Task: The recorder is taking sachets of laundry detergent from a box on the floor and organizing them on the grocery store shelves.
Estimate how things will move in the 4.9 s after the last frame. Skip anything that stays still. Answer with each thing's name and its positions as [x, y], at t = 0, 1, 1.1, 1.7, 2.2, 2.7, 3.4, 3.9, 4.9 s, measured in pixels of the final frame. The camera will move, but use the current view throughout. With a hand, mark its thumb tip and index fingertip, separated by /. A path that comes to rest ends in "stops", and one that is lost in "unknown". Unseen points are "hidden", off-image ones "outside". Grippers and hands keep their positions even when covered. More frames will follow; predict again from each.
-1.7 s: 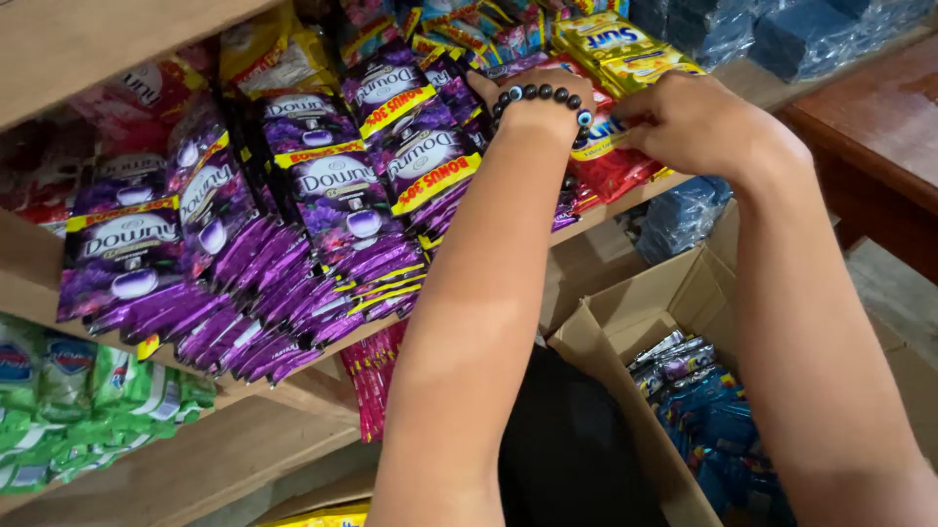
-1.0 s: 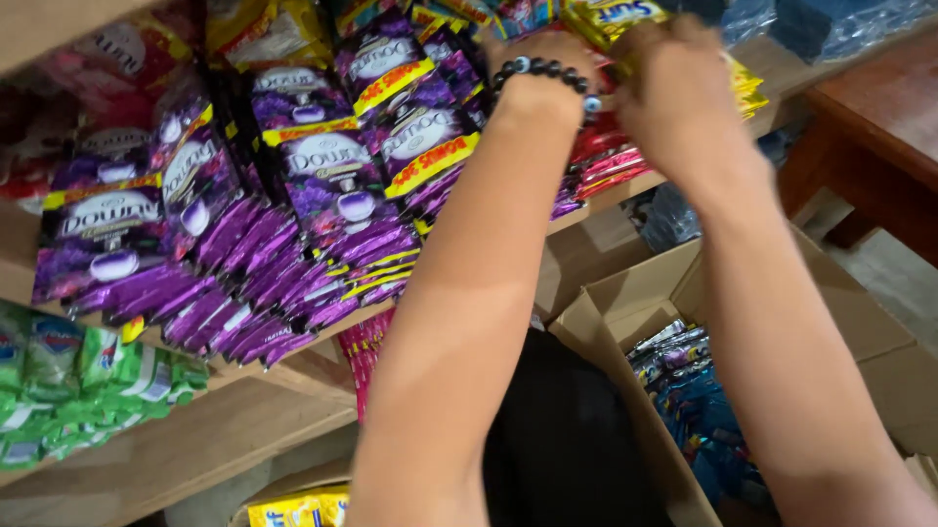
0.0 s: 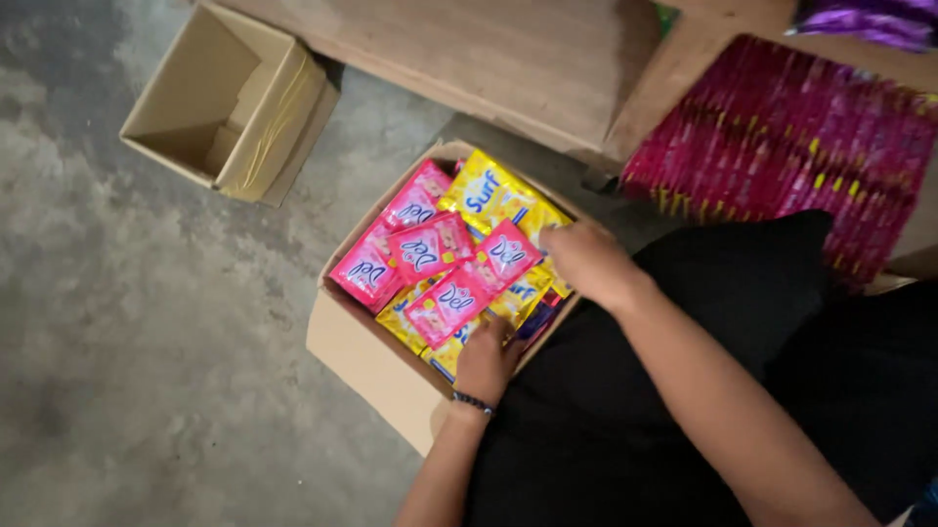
yellow Surf sachet strip: [484, 322] [479, 339] [478, 334] [456, 268] [525, 330] [517, 378] [798, 218] outside outside
pink Del sachet strip: [462, 278] [462, 278] [451, 285] [433, 275] stops
left hand: [518, 341]/[507, 332] [533, 337]/[502, 298] [536, 334]/[494, 290] [500, 290]/[474, 247] [431, 321]/[456, 320] [508, 336]/[523, 308] outside unknown
right hand: [551, 254]/[552, 259] [526, 284]/[524, 261] [524, 284]/[514, 254] [494, 325]/[484, 254] [518, 381]/[502, 360] [556, 512]/[515, 477] outside unknown

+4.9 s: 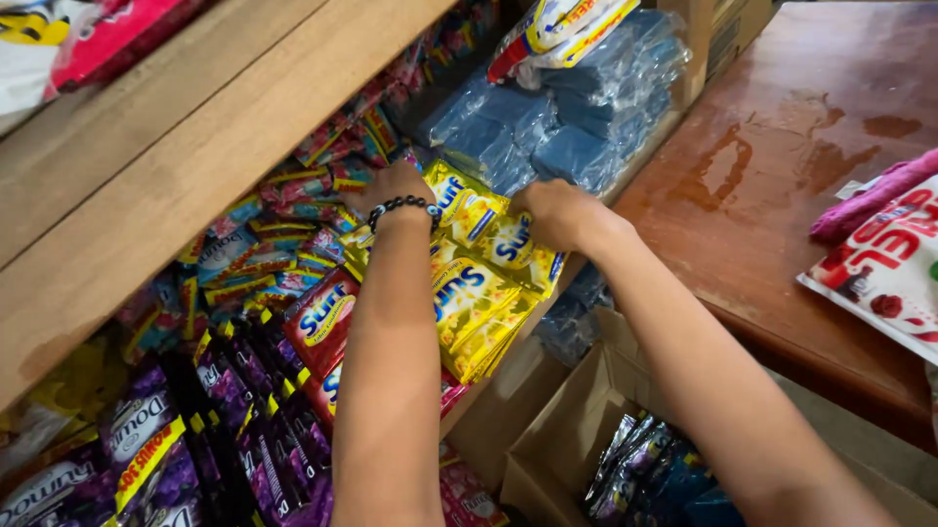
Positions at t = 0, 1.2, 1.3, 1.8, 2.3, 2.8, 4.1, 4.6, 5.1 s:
yellow Surf sachet strip: [491, 222] [522, 242] [531, 240] [545, 248] hidden hidden hidden [594, 232] [594, 232]
left hand: [407, 182]/[405, 175] [480, 210]/[475, 198] [492, 212]/[489, 199] [522, 204]/[519, 194] outside outside outside outside outside
right hand: [541, 228]/[511, 214] [516, 209]/[509, 200] [554, 226]/[572, 216] [576, 230]/[586, 225] outside outside outside outside outside/[813, 487]

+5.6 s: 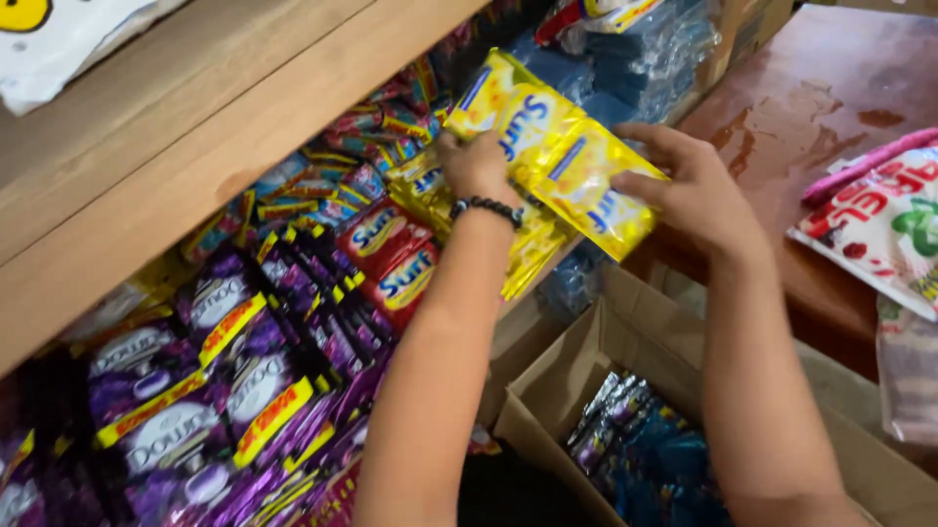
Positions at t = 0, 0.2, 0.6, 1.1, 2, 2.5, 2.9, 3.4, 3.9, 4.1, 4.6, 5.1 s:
yellow Surf sachet strip: [557, 154] [527, 151] [526, 188] [524, 195] [524, 195] [524, 195] [524, 195] [524, 195] hidden hidden hidden hidden
yellow Surf sachet strip: outside outside outside outside outside outside outside outside [611, 193] [570, 141] [559, 170] [547, 161]
left hand: [495, 134]/[468, 117] [470, 128]/[419, 111] [506, 162]/[497, 162] [582, 249]/[574, 198] outside outside outside outside [564, 183]/[546, 158] [519, 125]/[527, 113] [562, 174]/[557, 178] [667, 358]/[668, 304]
right hand: [613, 189]/[610, 140] [577, 160]/[577, 120] [554, 186]/[551, 167] [596, 194]/[596, 183] outside outside outside outside [694, 245]/[694, 195] [636, 175]/[639, 147] [606, 195]/[613, 178] [655, 209]/[648, 176]

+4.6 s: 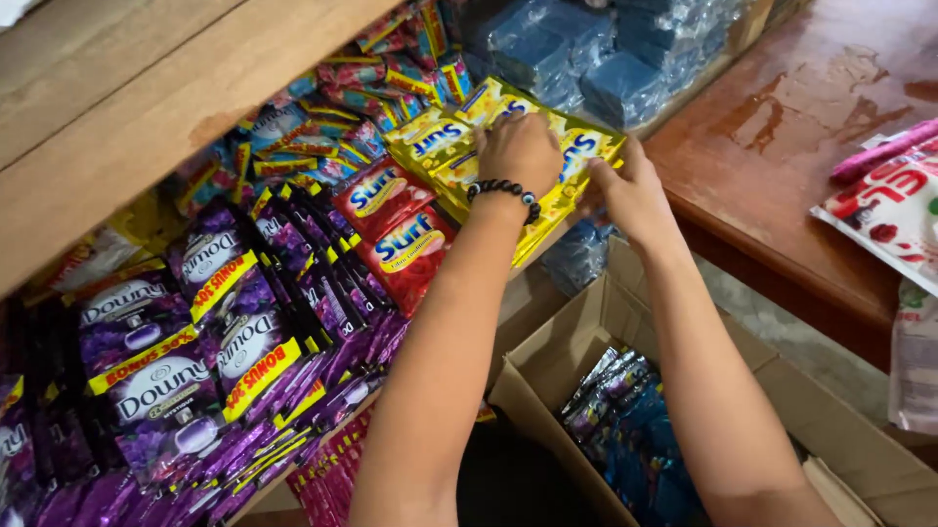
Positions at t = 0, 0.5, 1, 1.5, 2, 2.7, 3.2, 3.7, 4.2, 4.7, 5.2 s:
yellow Surf sachet strip: [545, 132] [536, 115] stops
yellow Surf sachet strip: outside outside outside outside outside outside outside outside outside outside [633, 352]
left hand: [548, 135]/[543, 140] [621, 323]/[627, 270] outside outside outside outside outside outside outside outside [575, 293]/[560, 251]
right hand: [591, 160]/[600, 142] [633, 175]/[628, 140] [583, 164]/[564, 141] outside outside outside outside outside outside outside [769, 450]/[732, 356]

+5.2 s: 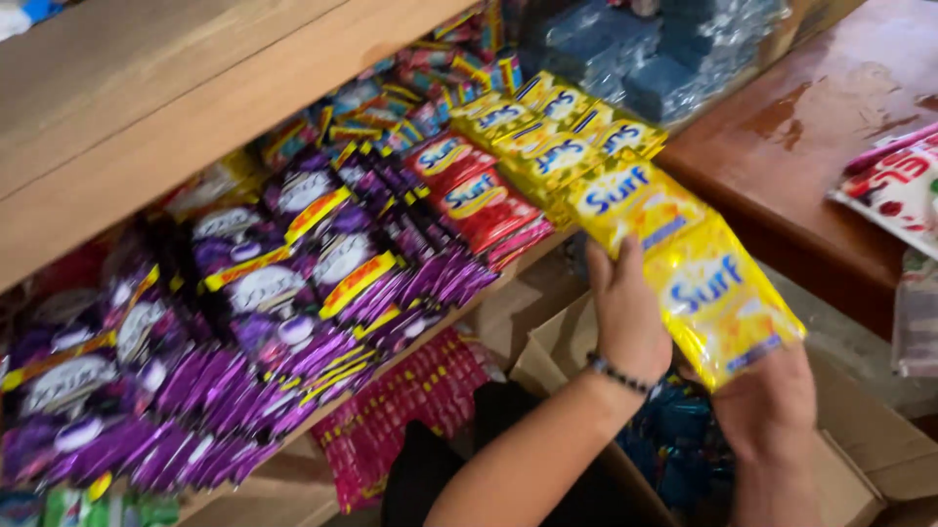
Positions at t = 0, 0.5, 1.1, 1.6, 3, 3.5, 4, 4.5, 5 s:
yellow Surf sachet strip: [686, 263] [584, 84] [555, 115] [555, 115] hidden hidden hidden hidden hidden
left hand: [631, 238]/[615, 213] [543, 79]/[535, 70] [614, 167]/[607, 155] [453, 461]/[443, 429] outside outside outside outside outside
right hand: [789, 352]/[757, 292] [644, 120]/[668, 90] [641, 145]/[651, 121] [466, 411]/[456, 388] outside outside outside outside outside

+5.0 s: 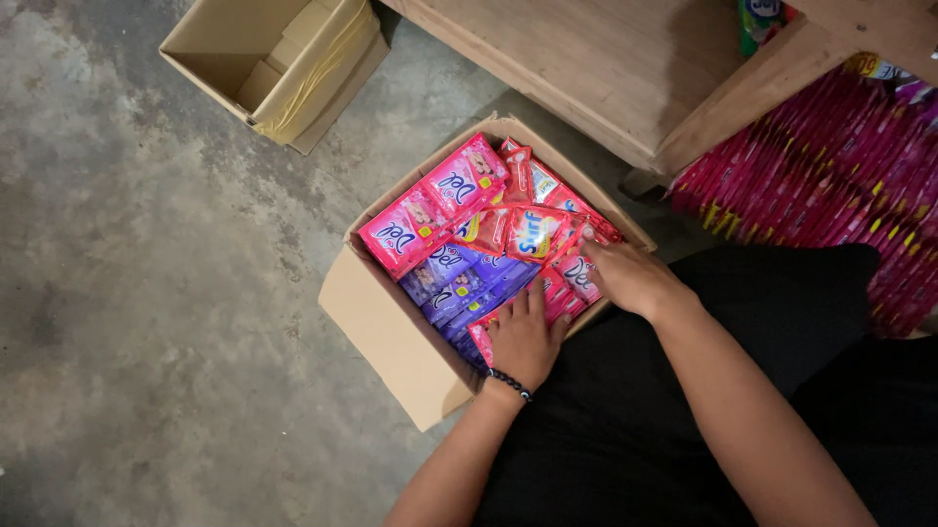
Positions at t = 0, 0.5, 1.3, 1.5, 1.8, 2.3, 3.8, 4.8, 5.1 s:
pink Del sachet strip: [550, 297] [566, 302] [548, 299] [550, 291] [540, 289] [479, 267] [456, 308] stops
red Surf sachet strip: [525, 233] [525, 233] [525, 233] [525, 233] [525, 233] [525, 233] [555, 252] [522, 260] [529, 266]
left hand: [569, 320]/[534, 277] [577, 326]/[535, 276] [546, 311]/[515, 269] [570, 323]/[509, 256] [546, 316]/[498, 257] [482, 285]/[451, 236] [562, 274]/[553, 254] [499, 278]/[498, 277] [519, 278]/[522, 277]
right hand: [590, 272]/[584, 246] [608, 253]/[594, 237] [566, 266]/[559, 239] [559, 260]/[551, 236] [548, 277]/[537, 278] [514, 256]/[513, 222] [616, 238]/[602, 227] [597, 242]/[582, 217] [576, 257]/[576, 244]

